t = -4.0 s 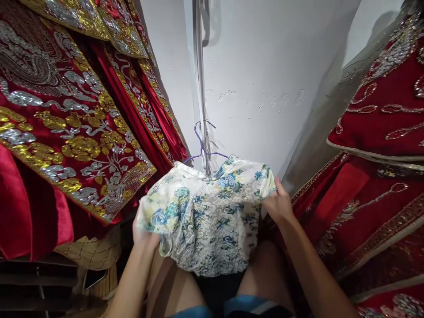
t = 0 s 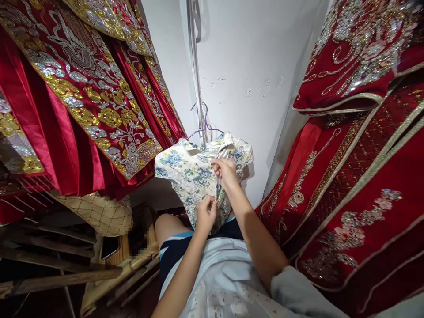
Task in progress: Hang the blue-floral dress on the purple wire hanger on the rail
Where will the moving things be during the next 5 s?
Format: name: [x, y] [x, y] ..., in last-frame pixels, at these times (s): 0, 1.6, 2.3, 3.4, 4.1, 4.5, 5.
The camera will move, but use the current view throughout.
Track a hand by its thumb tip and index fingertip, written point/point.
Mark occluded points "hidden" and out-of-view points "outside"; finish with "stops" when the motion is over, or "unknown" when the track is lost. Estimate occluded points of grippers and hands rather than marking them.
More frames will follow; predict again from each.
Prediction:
blue-floral white dress: [201, 181] [212, 182] [221, 200] [197, 191] [199, 188] [208, 187] [213, 181]
purple wire hanger: [203, 133] [203, 133] [203, 133] [203, 133] [218, 137] [212, 137] [210, 131]
left hand: [216, 200]/[215, 205] [161, 163]/[159, 169] [215, 171]/[217, 175] [167, 173]/[170, 174] [174, 154]/[172, 158] [180, 149]/[184, 152] [174, 143]/[172, 142]
right hand: [212, 160]/[211, 165] [207, 181]/[209, 184] [225, 176]/[226, 183] [217, 159]/[215, 161] [226, 159]/[228, 162] [241, 153]/[253, 131] [242, 144]/[240, 154]

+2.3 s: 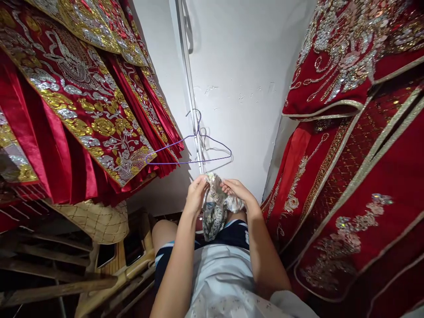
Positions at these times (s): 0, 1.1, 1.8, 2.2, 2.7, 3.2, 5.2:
blue-floral white dress: [215, 207] [192, 197] [193, 195] [202, 193] [207, 187] [206, 186] [186, 192]
purple wire hanger: [194, 148] [194, 148] [206, 145] [202, 144] [200, 139] [197, 140] [189, 148]
left hand: [207, 178]/[210, 181] [163, 180]/[166, 180] [168, 161]/[167, 165] [174, 156]/[178, 159] [168, 150]/[167, 149] [168, 152]/[168, 156] [180, 200]/[186, 192]
right hand: [219, 182]/[221, 189] [212, 164]/[210, 166] [220, 164]/[222, 168] [235, 158]/[247, 136] [234, 150]/[234, 160] [238, 147]/[234, 152] [198, 195]/[203, 204]

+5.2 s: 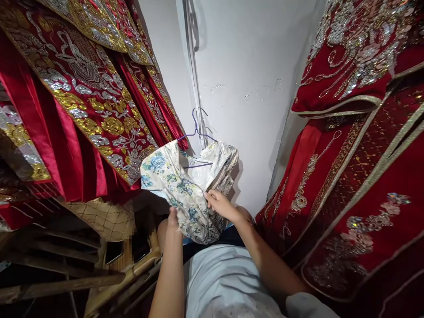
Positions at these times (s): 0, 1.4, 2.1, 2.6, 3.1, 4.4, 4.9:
blue-floral white dress: [192, 190] [196, 180] [199, 180] [204, 188] [205, 187] [211, 202] [202, 197]
left hand: [187, 199]/[192, 191] [203, 200]/[194, 191] [207, 189]/[206, 185] [192, 140]/[193, 142] [162, 171]/[167, 170] [193, 201]/[178, 203] [172, 178]/[168, 186]
right hand: [204, 193]/[210, 202] [209, 195]/[208, 202] [203, 140]/[200, 145] [204, 160]/[206, 167] [207, 186]/[208, 194] [225, 164]/[216, 163] [220, 158]/[220, 162]

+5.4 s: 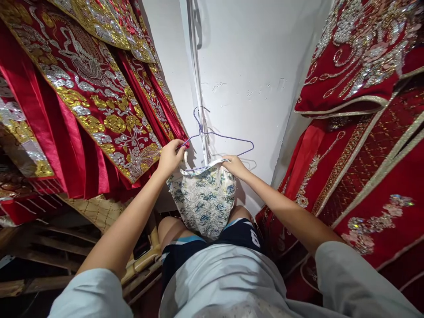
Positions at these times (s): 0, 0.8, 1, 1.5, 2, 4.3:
blue-floral white dress: [205, 197] [214, 187] [211, 185] [214, 183] [213, 186] [203, 173]
purple wire hanger: [209, 146] [207, 138] [208, 137] [204, 137] [204, 137] [212, 126]
left hand: [185, 147]/[186, 147] [185, 144]/[180, 152] [184, 142]/[176, 149] [189, 137]/[188, 142] [179, 144]/[180, 149] [151, 160]/[172, 154]
right hand: [221, 163]/[219, 166] [240, 150]/[247, 130] [236, 147]/[241, 130] [231, 147]/[233, 153] unknown

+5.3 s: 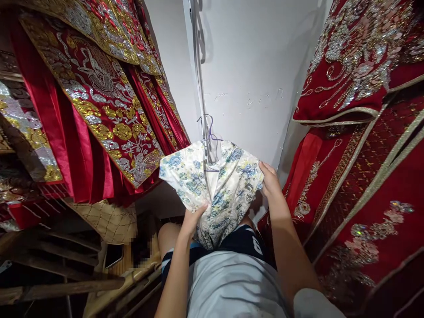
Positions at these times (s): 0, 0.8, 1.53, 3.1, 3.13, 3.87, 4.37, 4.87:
blue-floral white dress: [212, 187] [206, 185] [206, 186] [215, 192] [217, 196] [233, 219] [228, 205] [203, 204]
left hand: [207, 203]/[198, 193] [207, 205]/[195, 199] [219, 210]/[218, 211] [187, 189]/[185, 195] [187, 189]/[185, 195] [241, 190]/[244, 186] [206, 207]/[193, 213] [175, 192]/[166, 196]
right hand: [258, 163]/[257, 165] [217, 206]/[222, 212] [216, 175]/[217, 179] [225, 190]/[228, 195] [226, 192]/[229, 197] [238, 174]/[228, 192] [238, 176]/[238, 178] [226, 166]/[223, 168]

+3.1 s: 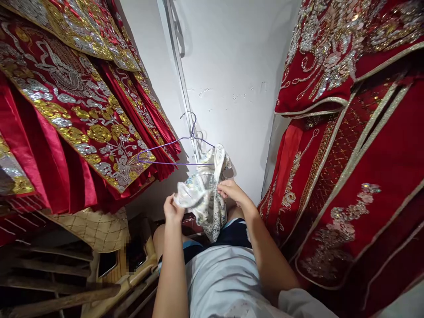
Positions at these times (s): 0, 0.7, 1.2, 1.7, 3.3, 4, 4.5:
blue-floral white dress: [207, 194] [223, 215] [218, 202] [194, 203] [204, 189] [194, 188] [185, 187]
purple wire hanger: [185, 151] [185, 151] [185, 151] [185, 151] [197, 141] hidden hidden
left hand: [177, 190]/[176, 196] [230, 186]/[233, 182] [197, 206]/[184, 214] [165, 194]/[155, 199] [172, 151]/[167, 155] unknown
right hand: [216, 189]/[220, 194] [227, 170]/[218, 189] [227, 172]/[227, 175] [215, 163]/[213, 166] [249, 140]/[242, 150] [219, 189]/[192, 184] [225, 178]/[211, 186]

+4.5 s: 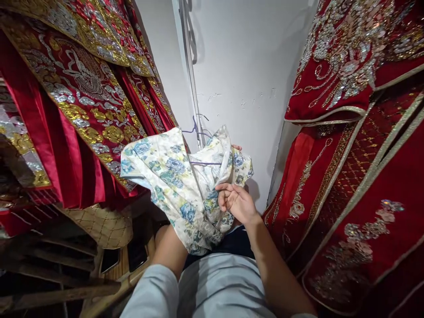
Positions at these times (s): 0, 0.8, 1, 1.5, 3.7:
blue-floral white dress: [189, 190] [192, 190] [193, 190] [194, 190] [205, 192]
right hand: [230, 184]/[215, 190] [204, 211]/[209, 215] [204, 212]/[210, 217] [208, 215]/[212, 221] [212, 192]/[214, 198]

